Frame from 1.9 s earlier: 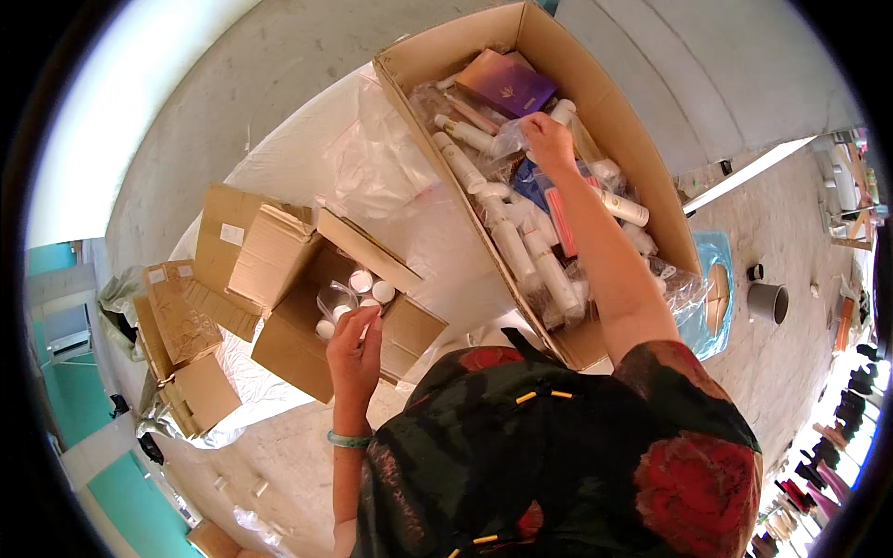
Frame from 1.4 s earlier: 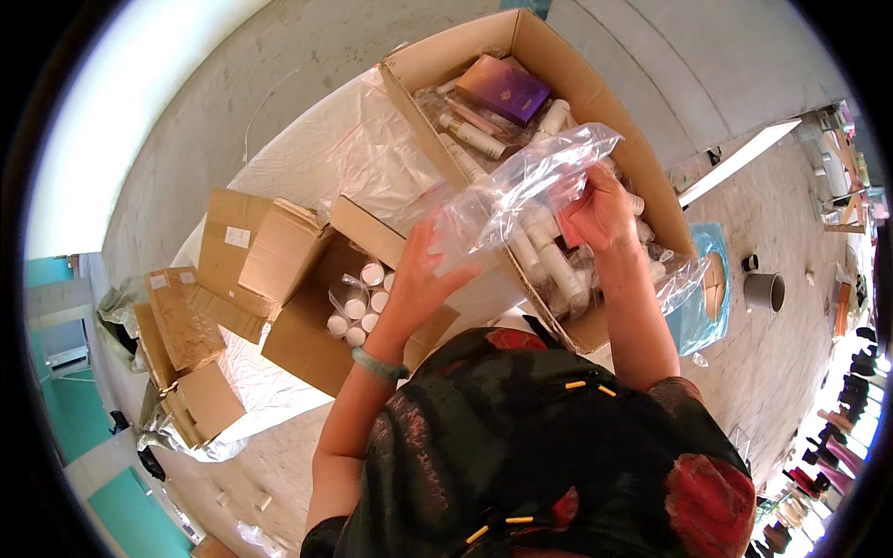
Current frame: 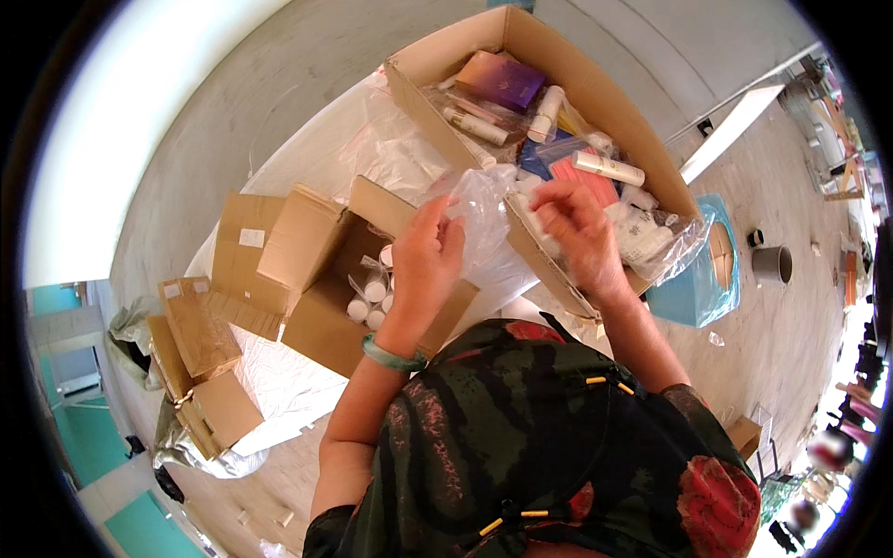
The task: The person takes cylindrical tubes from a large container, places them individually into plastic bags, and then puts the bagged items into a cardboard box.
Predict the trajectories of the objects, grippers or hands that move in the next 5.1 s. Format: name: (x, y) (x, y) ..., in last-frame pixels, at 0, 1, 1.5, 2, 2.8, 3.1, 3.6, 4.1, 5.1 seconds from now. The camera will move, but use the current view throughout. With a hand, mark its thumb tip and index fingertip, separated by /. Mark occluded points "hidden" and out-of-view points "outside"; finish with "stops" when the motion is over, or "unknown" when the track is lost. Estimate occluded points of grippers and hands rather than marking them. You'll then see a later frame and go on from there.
clear zip plastic bag: (481, 220) (474, 213) (479, 227) (502, 254) (503, 266) (518, 271) (510, 287) (472, 262) (357, 295)
white cylindrical bottle with gold band: (608, 169) (608, 169) (597, 172) (597, 162) (526, 239) (522, 244) (504, 277) (451, 269) (343, 336)
left hand: (452, 222)/(453, 197) (465, 234)/(474, 206) (470, 246)/(468, 208) (499, 242)/(494, 202) (505, 270)/(508, 220) (512, 270)/(520, 233) (501, 242)/(511, 214) (430, 339)/(391, 267) (303, 337)/(311, 316)
right hand: (541, 214)/(535, 197) (553, 179)/(549, 166) (595, 180)/(592, 158) (611, 191)/(588, 134) (517, 264)/(512, 217) (539, 257)/(530, 215) (539, 266)/(528, 242) (519, 201)/(510, 201) (406, 265)/(395, 281)

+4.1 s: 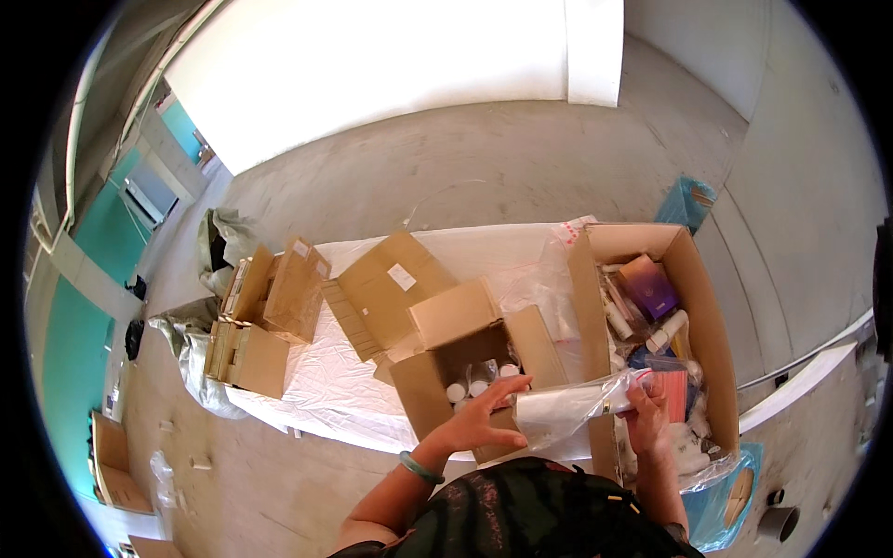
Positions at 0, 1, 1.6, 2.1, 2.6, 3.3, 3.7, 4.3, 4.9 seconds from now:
clear zip plastic bag: (575, 409) (471, 381) (479, 396) (492, 407) (481, 408) (460, 375) (453, 381) (462, 369) (459, 380)
white cylindrical bottle with gold band: (572, 403) (458, 398) (462, 414) (473, 428) (463, 434) (445, 409) (438, 408) (447, 394) (443, 402)
left hand: (524, 439)/(527, 378) (428, 377)/(442, 369) (445, 397)/(451, 382) (448, 406)/(458, 398) (437, 412)/(449, 403) (408, 386)/(424, 375) (415, 389)/(426, 376) (422, 383)/(430, 379) (392, 346)/(412, 347)
right hand: (632, 385)/(626, 382) (537, 384)/(520, 389) (541, 384)/(538, 381) (570, 370)/(564, 373) outside outside (502, 362)/(510, 345) (512, 377)/(513, 363) (520, 385)/(514, 387)

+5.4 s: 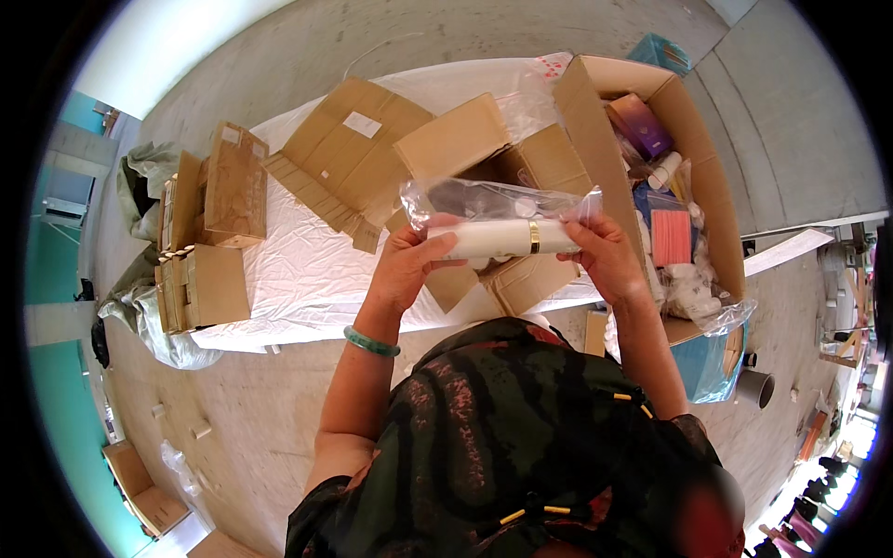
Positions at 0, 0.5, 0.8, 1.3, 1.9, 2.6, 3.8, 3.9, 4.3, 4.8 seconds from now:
clear zip plastic bag: (500, 220) (496, 238) (508, 234) (509, 262) (530, 216) (452, 220) (457, 216) (470, 219) (453, 214) (453, 214)
white cylindrical bottle with gold band: (505, 237) (499, 243) (508, 245) (510, 268) (530, 218) (452, 221) (465, 220) (481, 226) (474, 224) (465, 221)
white bottle in clear zip bag: hidden hidden hidden hidden hidden hidden (667, 279) (667, 279) (649, 271) (632, 263)
left hand: (447, 235)/(455, 218) (444, 237)/(451, 218) (451, 247)/(455, 224) (452, 269)/(456, 246) (434, 247)/(440, 240) (401, 257)/(404, 248) (457, 214)/(464, 207) (468, 207)/(475, 200) (505, 199)/(509, 193) (531, 208)/(532, 202)
right hand: (573, 220)/(561, 217) (572, 254)/(567, 239) (571, 257)/(572, 229) (571, 270)/(567, 252) (580, 223)/(582, 197) (456, 228)/(447, 209) (477, 243)/(473, 220) (507, 247)/(505, 224) (664, 241)/(661, 235) (629, 278)/(641, 260)

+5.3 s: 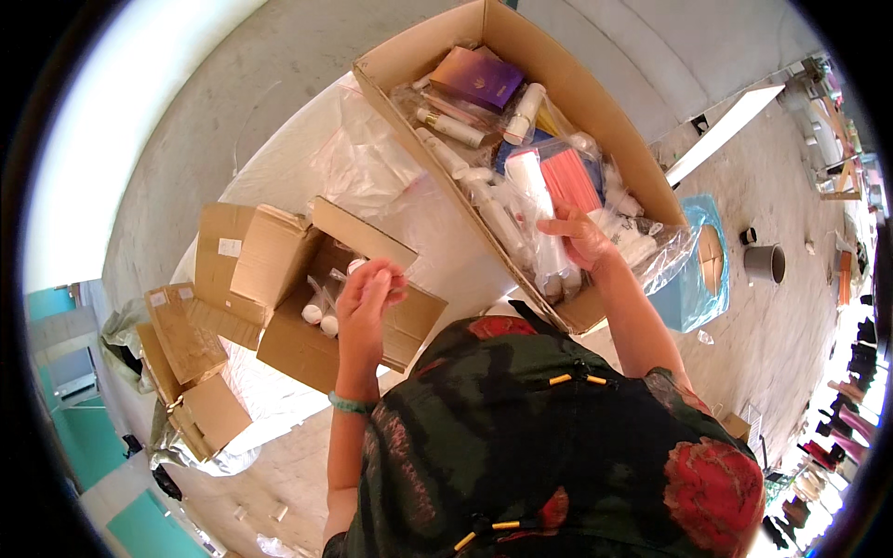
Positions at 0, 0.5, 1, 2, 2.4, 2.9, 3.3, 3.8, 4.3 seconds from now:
white bottle in clear zip bag: (537, 216) (422, 281) (370, 312) (349, 317) (347, 314) (332, 302) (319, 298) (352, 289) (358, 304)
left hand: (380, 273)/(388, 261) (384, 249)/(421, 227) (339, 266)/(373, 243) (320, 272)/(358, 257) (351, 276)/(363, 255) (312, 269)/(330, 251) (272, 281)/(305, 255) (290, 291)/(312, 265) (313, 303)/(328, 293)
right hand: (540, 224)/(524, 202) (446, 239)/(416, 265) (401, 244)/(395, 242) (393, 234)/(385, 251) (388, 223)/(377, 230) (383, 278)/(377, 260) (411, 262)/(404, 255) (421, 259)/(410, 255) (418, 251)/(405, 258)

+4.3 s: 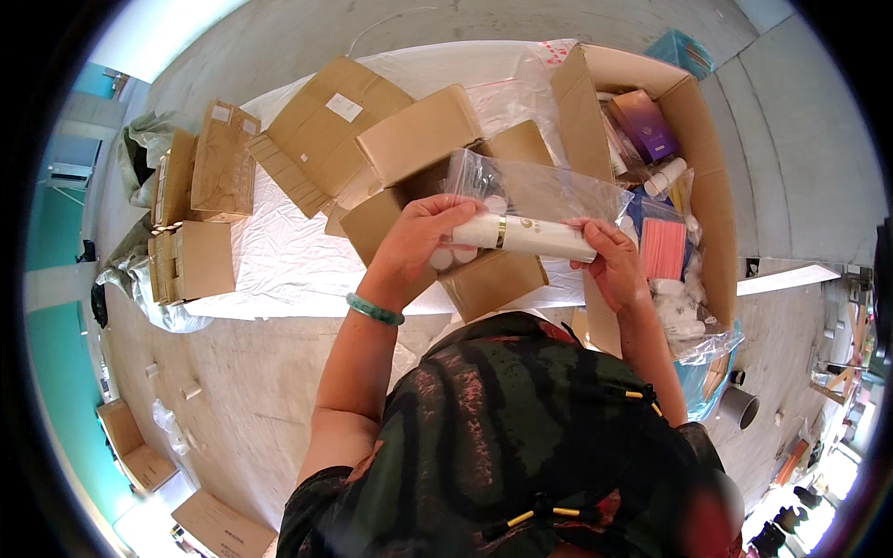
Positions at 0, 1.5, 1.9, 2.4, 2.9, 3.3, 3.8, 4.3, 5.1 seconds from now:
white bottle in clear zip bag: (523, 234) (532, 249) (495, 256) (475, 243) (444, 172) (452, 176) (436, 205) (445, 206) (467, 209)
left hand: (469, 205)/(481, 206) (464, 261)/(463, 238) (441, 263)/(435, 237) (421, 234)/(420, 217) (422, 181)/(408, 148) (450, 186)/(448, 161) (445, 216)/(446, 194) stops
right hand: (592, 225)/(571, 223) (586, 256)/(574, 233) (551, 240)/(538, 242) (532, 257)/(528, 241) (536, 250)/(523, 247) (538, 262)/(530, 256) (533, 268)/(528, 262) (532, 271)/(529, 262) (602, 268)/(614, 261)

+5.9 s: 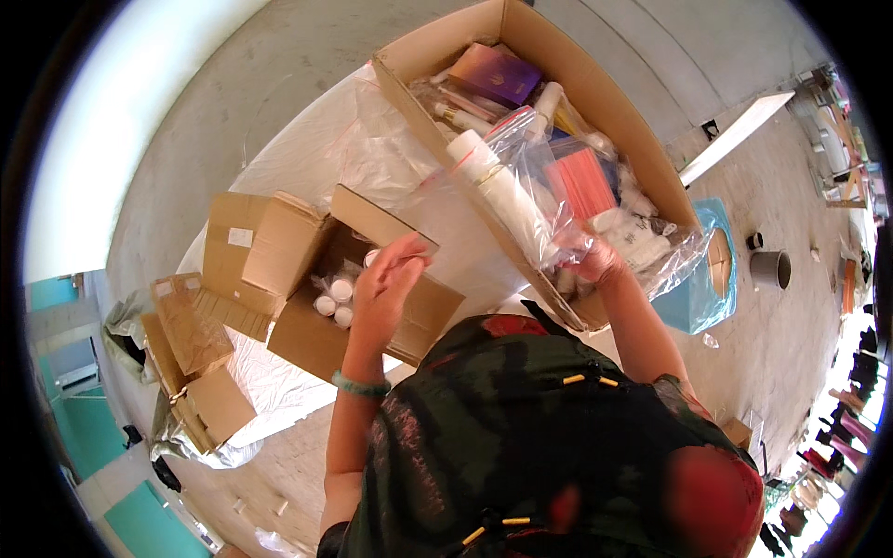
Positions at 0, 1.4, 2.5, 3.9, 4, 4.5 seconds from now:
white bottle in clear zip bag: (505, 195) (370, 307) (387, 281) (383, 279) (381, 282) (371, 286)
left hand: (413, 261)/(416, 237) (345, 279)/(352, 249) (326, 282)/(341, 272) (327, 297)/(335, 285) (322, 300)/(332, 288) (330, 321)/(325, 299)
right hand: (562, 236)/(536, 223) (402, 213)/(393, 232) (432, 201)/(410, 227) (440, 234)/(420, 240) (440, 240)/(421, 243) (427, 255)/(418, 243)

